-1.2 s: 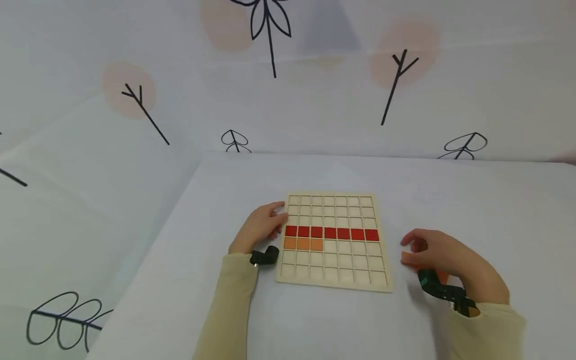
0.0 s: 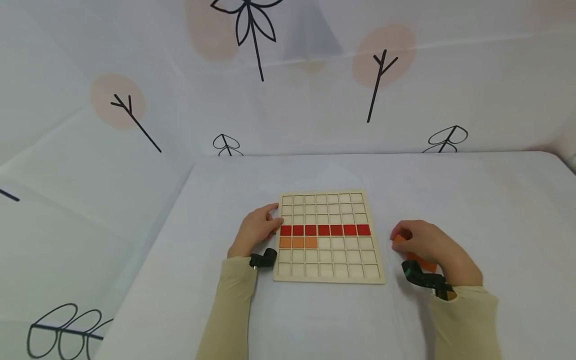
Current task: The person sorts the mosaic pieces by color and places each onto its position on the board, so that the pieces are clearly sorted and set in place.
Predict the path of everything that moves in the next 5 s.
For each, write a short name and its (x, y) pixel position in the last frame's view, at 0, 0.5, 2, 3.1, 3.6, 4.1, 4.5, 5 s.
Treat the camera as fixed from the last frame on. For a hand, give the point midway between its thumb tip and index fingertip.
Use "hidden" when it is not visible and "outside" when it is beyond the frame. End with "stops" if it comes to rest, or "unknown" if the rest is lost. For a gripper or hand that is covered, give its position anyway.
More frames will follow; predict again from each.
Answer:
orange square mosaic tile: (399, 239) (398, 231) (369, 234) (353, 237) (341, 238) (333, 237) (330, 238) (327, 240)
right hand: (402, 247) (398, 236) (376, 235) (361, 238) (352, 239) (344, 239) (341, 241) (338, 243)

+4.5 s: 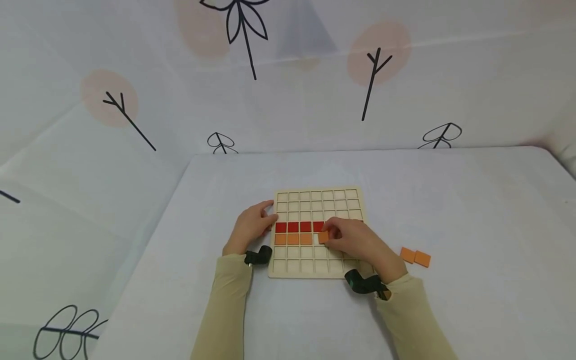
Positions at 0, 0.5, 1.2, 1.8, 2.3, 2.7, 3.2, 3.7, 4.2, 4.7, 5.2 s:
right hand: (334, 240) (331, 241) (329, 243) (328, 240) (341, 241) (362, 243) (388, 240) (411, 242) (422, 251) (423, 259) (425, 254)

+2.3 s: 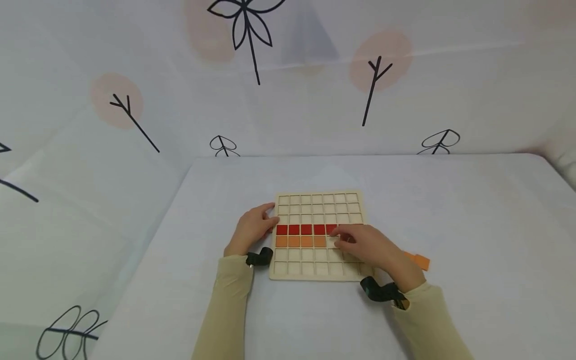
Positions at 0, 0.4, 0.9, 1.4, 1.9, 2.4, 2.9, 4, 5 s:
orange square mosaic tile: (422, 262) (422, 262) (422, 262) (422, 262) (422, 262) (420, 261) (422, 256) (400, 242) (363, 244)
right hand: (342, 243) (362, 246) (387, 242) (410, 244) (421, 254) (422, 262) (424, 256) (404, 243) (372, 245)

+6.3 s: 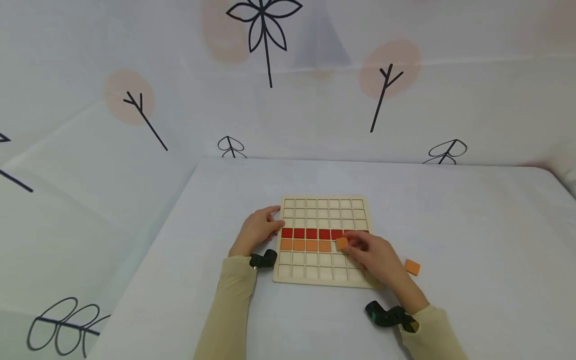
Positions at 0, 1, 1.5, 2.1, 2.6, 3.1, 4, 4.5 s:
right hand: (353, 244) (350, 249) (349, 250) (351, 250) (370, 247) (395, 244) (415, 264) (416, 267)

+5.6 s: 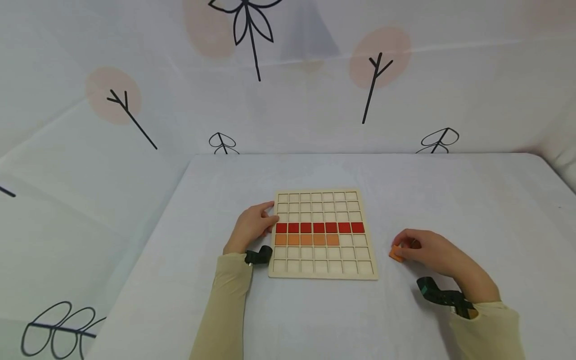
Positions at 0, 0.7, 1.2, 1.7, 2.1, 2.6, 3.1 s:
orange square mosaic tile: (396, 253) (387, 244) (375, 240) (363, 235) (354, 237) (350, 239) (346, 239)
right hand: (403, 250) (395, 240) (385, 238) (373, 238) (365, 240) (361, 242) (358, 244)

